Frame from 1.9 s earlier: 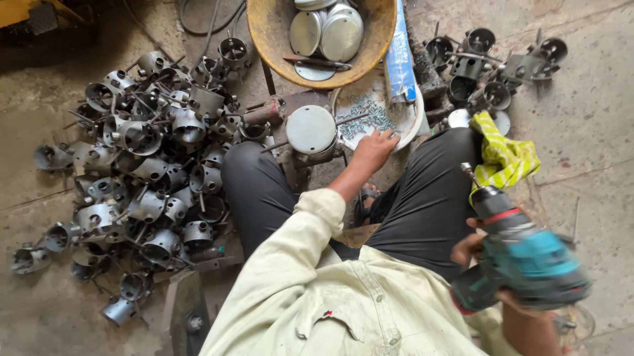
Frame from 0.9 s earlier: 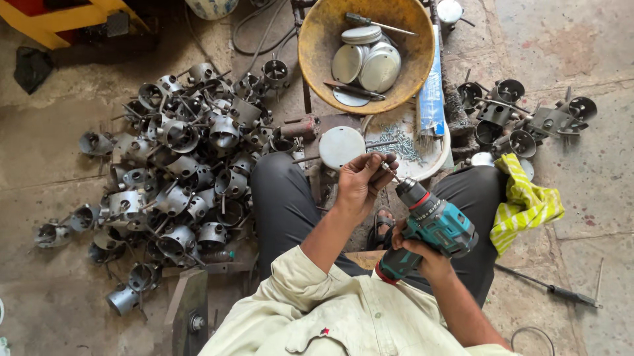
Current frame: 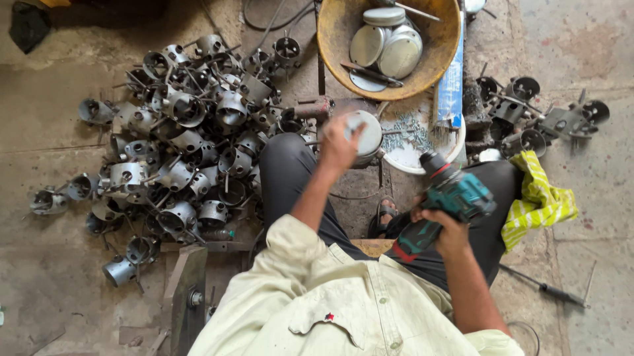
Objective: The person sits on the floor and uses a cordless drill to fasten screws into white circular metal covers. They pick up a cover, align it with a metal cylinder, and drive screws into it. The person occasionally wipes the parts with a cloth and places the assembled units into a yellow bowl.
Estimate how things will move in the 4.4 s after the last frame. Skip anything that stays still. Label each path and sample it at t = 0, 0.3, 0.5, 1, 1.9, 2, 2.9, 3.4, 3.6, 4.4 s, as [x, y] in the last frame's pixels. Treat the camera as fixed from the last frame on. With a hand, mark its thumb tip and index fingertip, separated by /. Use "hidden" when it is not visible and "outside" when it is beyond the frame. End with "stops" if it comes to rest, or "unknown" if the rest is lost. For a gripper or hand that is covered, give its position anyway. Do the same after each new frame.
teal cordless drill: [454, 196] [468, 203] [467, 204] [446, 207] [408, 185] [406, 183] [400, 150] [376, 98] [376, 98] [369, 96]
metal cylinder with white round cover: [361, 135] [360, 141] [362, 141] [368, 149] [367, 149] [366, 149] [364, 145] [359, 143] stops
small silver screw: [417, 149] [425, 147] [425, 149] [404, 153] [372, 140] [371, 139] [361, 130] [356, 125] [355, 124] hidden
left hand: [365, 129]/[359, 120] [360, 133]/[347, 114] [363, 137]/[349, 117] [371, 153]/[359, 126] [371, 151]/[355, 131] [371, 151]/[355, 131] [371, 144]/[354, 125] [363, 138]/[346, 126] stops
right hand: [425, 216]/[423, 197] [439, 221]/[441, 198] [439, 223]/[440, 200] [422, 223]/[428, 202] [391, 203]/[403, 172] [390, 202]/[404, 169] [399, 175]/[403, 144] [393, 124]/[386, 106] [394, 122]/[387, 105] [390, 117]/[386, 106]

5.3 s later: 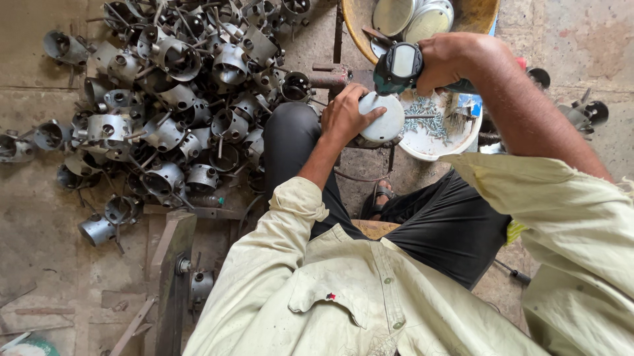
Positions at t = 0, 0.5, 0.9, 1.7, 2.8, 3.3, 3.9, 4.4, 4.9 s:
teal cordless drill: [402, 68] [401, 68] [510, 79] [529, 223] [462, 229] [451, 236] [465, 219] [449, 211] [441, 213]
metal cylinder with white round cover: [380, 119] [381, 119] [383, 117] [395, 129] [395, 129] [395, 129] [389, 124] [386, 126] [386, 130]
small silver screw: hidden hidden hidden hidden [421, 163] [413, 168] [432, 158] [412, 148] [408, 154]
left hand: [383, 113]/[367, 98] [384, 112]/[368, 97] [383, 108]/[369, 89] [425, 139]/[427, 140] [413, 159]/[419, 162] [407, 160]/[412, 165] [376, 129]/[357, 122] [375, 134]/[361, 109] [381, 143]/[361, 114]
right hand: [427, 97]/[424, 81] [424, 96]/[424, 73] [485, 122]/[506, 77] [503, 235]/[492, 219] [434, 249]/[429, 226] [429, 243]/[447, 214] [436, 229]/[444, 214] [423, 222]/[431, 208] [417, 223]/[436, 201]

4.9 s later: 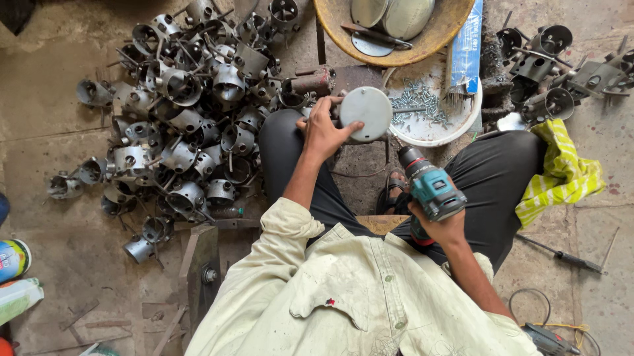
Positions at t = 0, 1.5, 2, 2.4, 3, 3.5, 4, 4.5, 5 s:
teal cordless drill: [432, 190] [405, 128] [381, 98] [383, 96] [380, 100] [379, 101] [375, 107] stops
metal cylinder with white round cover: [366, 114] [369, 114] [359, 103] stops
small silver screw: [390, 133] [361, 137] hidden hidden hidden hidden hidden hidden hidden
left hand: [365, 127]/[341, 102] [366, 129]/[347, 103] [360, 116]/[339, 93] stops
right hand: [409, 203]/[425, 178] [424, 153]/[413, 128] [413, 118]/[413, 103] [410, 115]/[410, 103] [410, 114]/[401, 102] [414, 115]/[397, 102] [409, 112]/[392, 97] [410, 115]/[394, 93] [411, 115]/[398, 95]

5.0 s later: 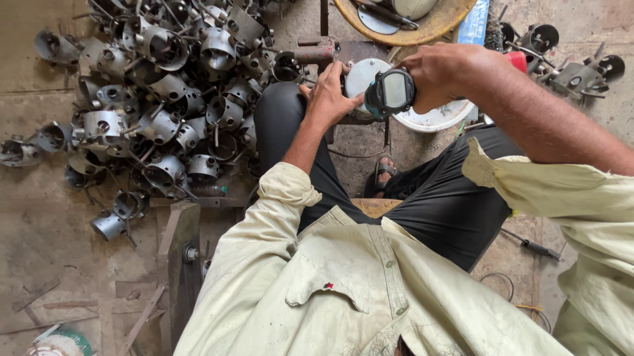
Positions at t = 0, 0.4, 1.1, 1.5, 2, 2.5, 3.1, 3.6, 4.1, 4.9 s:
teal cordless drill: [391, 94] [440, 69] [414, 81] [419, 83] [417, 82] [418, 84] [423, 86] [429, 89] [428, 90] [408, 41]
metal cylinder with white round cover: [369, 86] [373, 88] [371, 92] [372, 92] [372, 90] [374, 91] [375, 92] stops
left hand: [366, 98]/[347, 72] [371, 99]/[350, 66] [369, 86]/[353, 67] [371, 84]/[359, 65] [372, 83]/[358, 65] [373, 83]/[359, 65] [374, 84]/[361, 67] [376, 85]/[363, 66] stops
right hand: [428, 104]/[413, 81] [449, 104]/[436, 66] [396, 102]/[396, 95] [401, 105]/[399, 93] [396, 105]/[397, 96] [399, 105]/[398, 97] [402, 108]/[402, 100] [404, 113]/[413, 87] [414, 119]/[414, 86] [427, 67]/[427, 51]

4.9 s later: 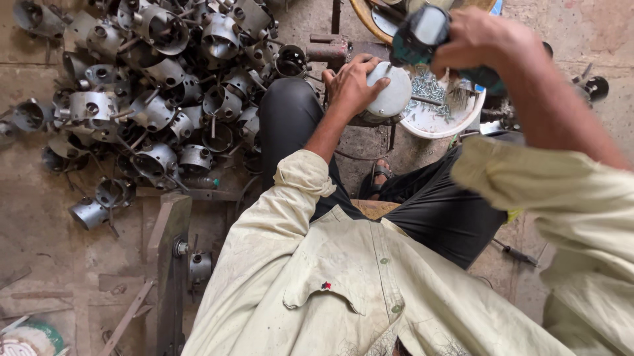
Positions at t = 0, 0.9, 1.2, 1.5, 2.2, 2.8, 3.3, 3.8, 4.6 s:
teal cordless drill: [424, 40] [411, 34] [411, 34] [409, 34] [444, 115] [438, 115] [437, 107] [411, 83] [408, 88]
left hand: [387, 83]/[375, 63] [383, 80]/[369, 62] [385, 79]/[368, 62] [385, 79]/[368, 61] [372, 112]/[372, 53] [373, 110]/[371, 55] [374, 111]/[369, 57] [370, 114]/[370, 54] [361, 112]/[369, 54]
right hand: [441, 66]/[441, 51] [432, 59]/[441, 40] [434, 58]/[441, 39] [434, 58]/[437, 36] [456, 142]/[449, 110] [445, 144]/[447, 118] [445, 137]/[439, 110] [437, 106]/[441, 89] [436, 104]/[436, 87]

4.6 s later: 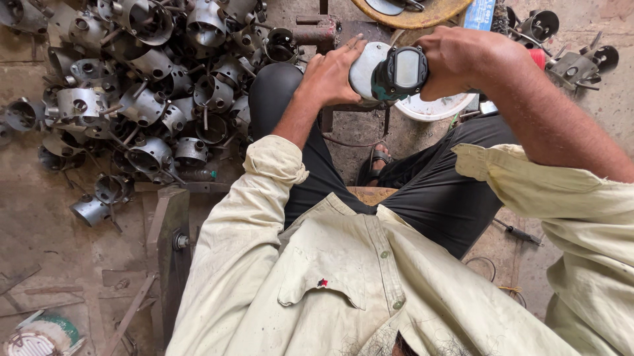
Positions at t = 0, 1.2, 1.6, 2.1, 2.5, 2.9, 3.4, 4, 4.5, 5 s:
teal cordless drill: [402, 73] [461, 123] [445, 222] [445, 243] [440, 244] [441, 243] [440, 243] [440, 243] [440, 243] hidden
metal cylinder with white round cover: [373, 72] [374, 65] [367, 62] [366, 73] [390, 109] [380, 127] [441, 103] [559, 81] [514, 43] [514, 43]
left hand: [356, 99]/[362, 37] [358, 101]/[364, 27] [367, 99]/[367, 26] [366, 114]/[364, 21] [390, 148]/[388, 61] [382, 165]/[374, 78] [464, 137]/[475, 47] [359, 78]/[357, 31] [206, 137]/[183, 127] [216, 136]/[206, 127]
right hand: [433, 88]/[433, 70] [473, 153]/[459, 106] [453, 246]/[443, 197] [461, 255]/[442, 210] [463, 253]/[438, 214] [467, 258]/[435, 212] [462, 132]/[503, 80] [545, 79]/[563, 81] [541, 84]/[575, 78] [456, 115]/[462, 108]

